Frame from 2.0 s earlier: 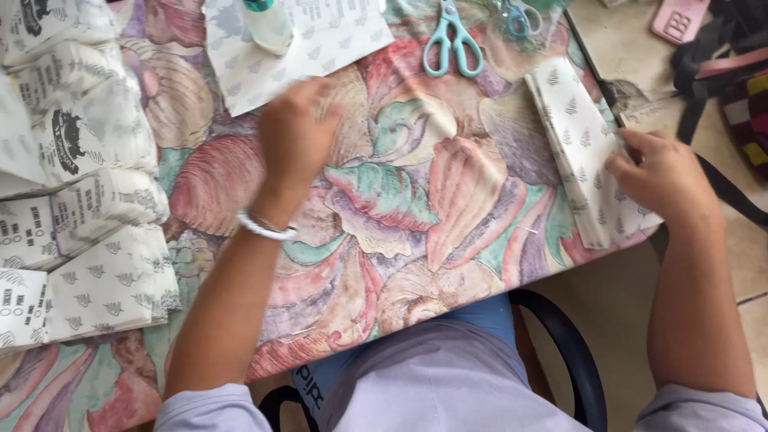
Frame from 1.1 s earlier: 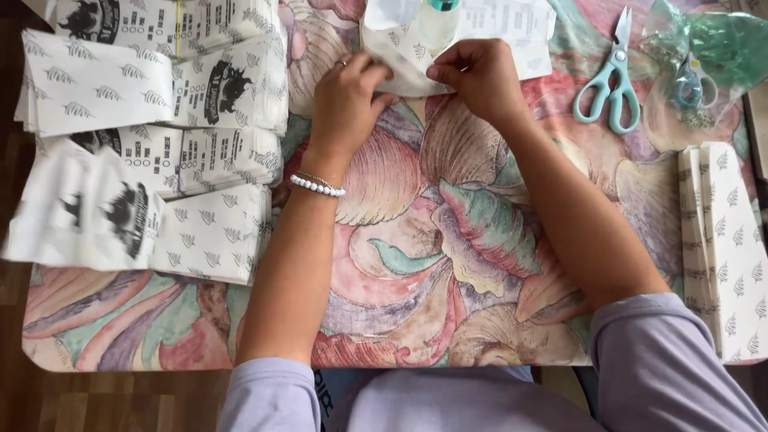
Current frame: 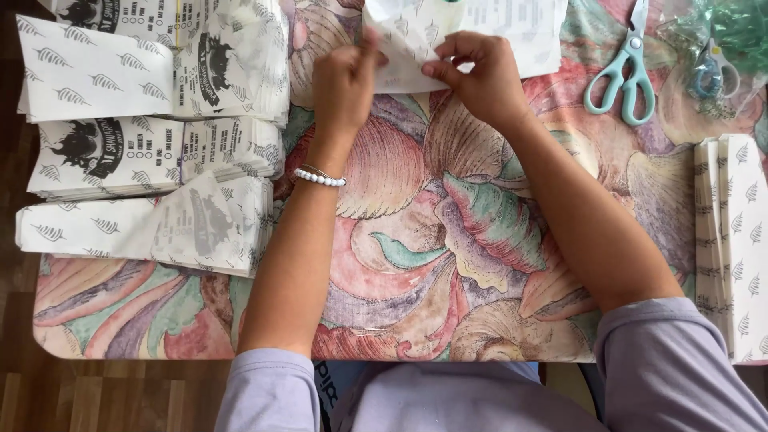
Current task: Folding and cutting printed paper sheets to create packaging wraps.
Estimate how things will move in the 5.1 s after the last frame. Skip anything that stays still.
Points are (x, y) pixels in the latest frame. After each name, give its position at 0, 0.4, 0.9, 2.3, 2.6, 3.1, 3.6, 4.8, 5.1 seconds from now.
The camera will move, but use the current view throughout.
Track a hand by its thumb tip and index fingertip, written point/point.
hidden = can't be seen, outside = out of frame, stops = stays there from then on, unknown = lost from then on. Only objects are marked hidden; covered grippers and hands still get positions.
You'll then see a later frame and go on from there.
small glue bottle with green cap: (445, 13) (445, 13) outside (499, 40) (499, 40) (499, 40) hidden hidden hidden
bunch of white printed paper sheets: (444, 30) (463, 37) (459, 3) (452, 242) (505, 235) (523, 237) (541, 237) (545, 267) (525, 278)
left hand: (371, 37)/(373, 96) (390, 30)/(362, 11) outside (431, 155)/(436, 144) (498, 200)/(490, 184) (470, 217)/(456, 198) (464, 248)/(433, 214) (464, 265)/(436, 249) (470, 319)/(448, 269)
right hand: (421, 67)/(431, 64) (414, 66)/outside outside (512, 243)/(518, 197) (546, 243)/(558, 167) (604, 240)/(652, 188) (600, 259)/outside (604, 270)/(716, 240) (592, 268)/(697, 255)

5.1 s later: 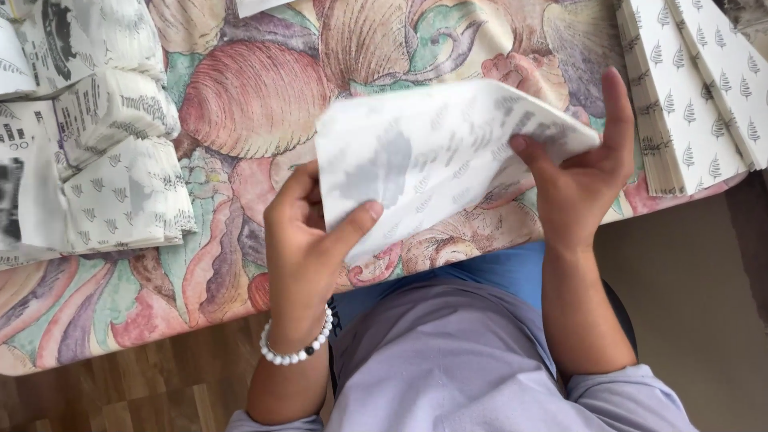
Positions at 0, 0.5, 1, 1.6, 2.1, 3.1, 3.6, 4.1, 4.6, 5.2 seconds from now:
bunch of white printed paper sheets: (438, 156) (439, 152) (440, 129) (436, 128) (434, 127) (386, 187) (404, 168) (404, 171) (386, 160) (395, 163)
left hand: (379, 206)/(350, 164) (351, 176)/(336, 157) (341, 160)/(325, 148) (318, 157)/(304, 139) (331, 154)/(316, 149) (308, 216)/(309, 236) (318, 99)/(329, 88) (317, 97)/(314, 102) (318, 101)/(297, 72) (318, 93)/(326, 77)
right hand: (517, 133)/(608, 77) (516, 141)/(598, 94) (521, 133)/(613, 87) (532, 135)/(587, 94) (565, 141)/(712, 103) (438, 82)/(437, 101) (376, 85)/(373, 95) (377, 92)/(371, 95) (371, 80)/(360, 79) (370, 79)/(358, 86)

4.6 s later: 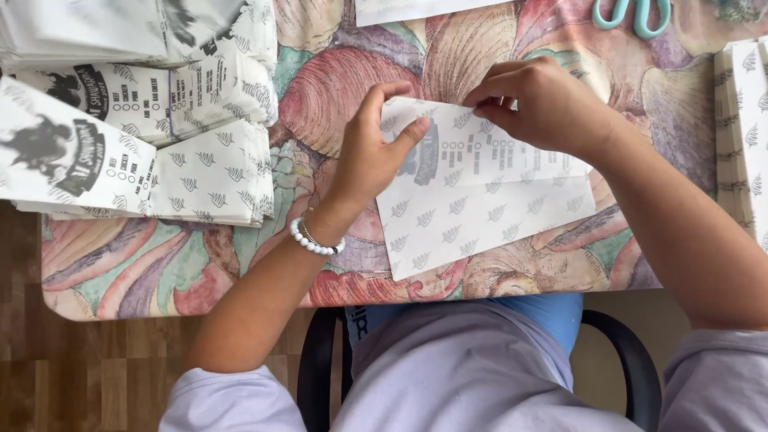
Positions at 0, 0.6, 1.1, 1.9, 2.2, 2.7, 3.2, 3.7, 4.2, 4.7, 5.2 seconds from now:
left hand: (426, 121)/(410, 90) (414, 109)/(426, 96) (405, 94)/(408, 97) (401, 98)/(388, 122) (400, 107)/(420, 98) (374, 111)/(364, 128) (408, 139)/(429, 108) (401, 140)/(434, 108) (405, 146)/(448, 116) (419, 147)/(447, 115) (415, 145)/(465, 116)
right hand: (476, 109)/(465, 106) (469, 106)/(454, 110) (476, 111)/(448, 111) (473, 113)/(454, 110) (472, 121)/(435, 109) (467, 119)/(433, 116) (468, 118)/(451, 123) (550, 132)/(504, 113) (546, 138)/(484, 118) (549, 138)/(517, 128) (562, 142)/(533, 132)

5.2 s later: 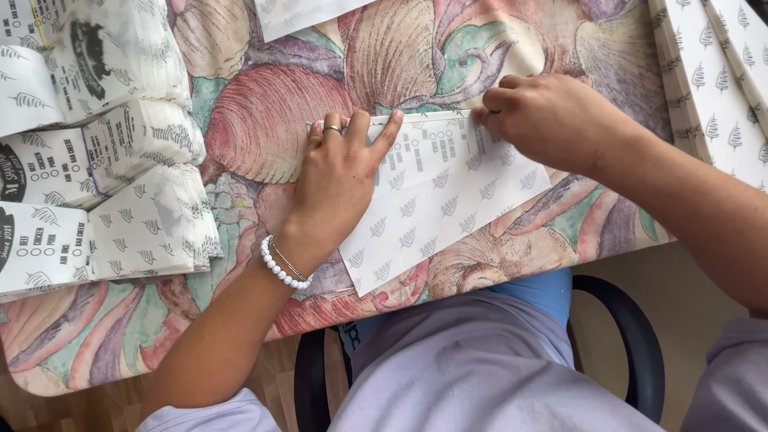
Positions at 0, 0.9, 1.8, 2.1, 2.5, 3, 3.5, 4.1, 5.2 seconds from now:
bunch of white printed paper sheets: (426, 194) (427, 191) (434, 190) (444, 189) (545, 28) (503, 70) (479, 183) (480, 175) (507, 185)
left hand: (355, 154)/(398, 114) (334, 145)/(372, 113) (421, 139)/(406, 120) (464, 141)/(455, 102) (475, 57)/(453, 45) (442, 190)/(374, 93) (375, 174)/(377, 151) (364, 185)/(375, 177) (388, 248)/(391, 240)
right hand: (506, 120)/(475, 114) (507, 118)/(488, 114) (499, 109)/(497, 119) (579, 105)/(571, 76) (598, 90)/outside (584, 68)/(578, 39) (451, 138)/(458, 131) (435, 276)/(421, 260) (427, 236)/(427, 231)

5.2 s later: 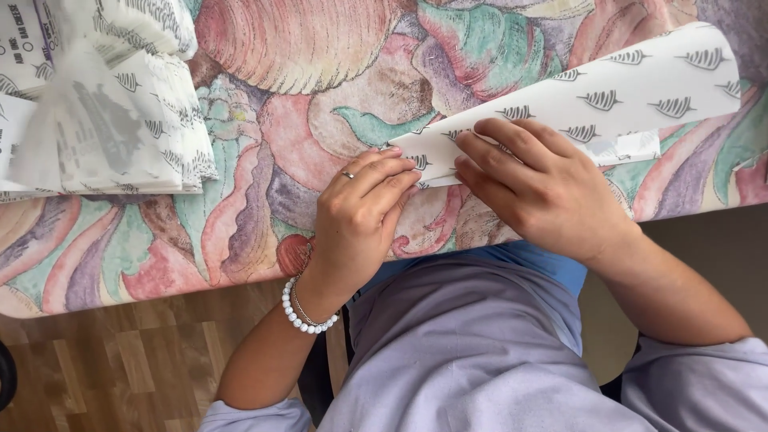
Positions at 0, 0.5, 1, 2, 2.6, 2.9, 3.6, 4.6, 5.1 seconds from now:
bunch of white printed paper sheets: (576, 110) (563, 116) (558, 115) (551, 127) (549, 133) (550, 132) (560, 127) (559, 125) (563, 120)
left hand: (414, 181)/(418, 172) (412, 179)/(417, 167) (401, 182)/(422, 173) (413, 193)/(438, 180) (409, 181)/(426, 172) (413, 180)/(424, 173) (413, 183)/(448, 164) (412, 178)/(456, 158) (426, 185)/(454, 165)
right hand: (463, 170)/(464, 163) (505, 141)/(491, 131) (507, 166)/(508, 162) (516, 178)/(492, 169) (583, 169)/(553, 166) (584, 170)/(560, 164) (532, 179)/(527, 163) (564, 175)/(550, 166) (517, 177)/(487, 136)

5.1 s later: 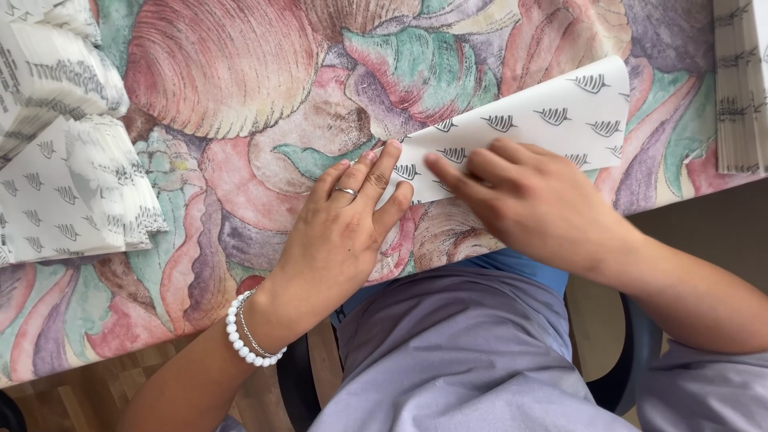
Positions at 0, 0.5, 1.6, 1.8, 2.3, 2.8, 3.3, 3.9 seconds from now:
bunch of white printed paper sheets: (504, 134) (486, 141) (496, 142) (493, 143) (493, 136) (489, 142) (498, 139) (673, 172)
left hand: (378, 213)/(404, 189) (367, 220)/(402, 193) (367, 214)/(421, 177) (376, 205)/(423, 175) (374, 223)/(433, 192) (371, 219)/(432, 197) (403, 188)/(408, 170) (434, 184)/(415, 182)
right hand: (469, 193)/(432, 157) (526, 105)/(495, 104) (534, 182)/(527, 174) (541, 183)/(523, 174) (506, 191)/(476, 146) (568, 81)/(573, 57) (552, 185)/(522, 188) (480, 170)/(504, 157)

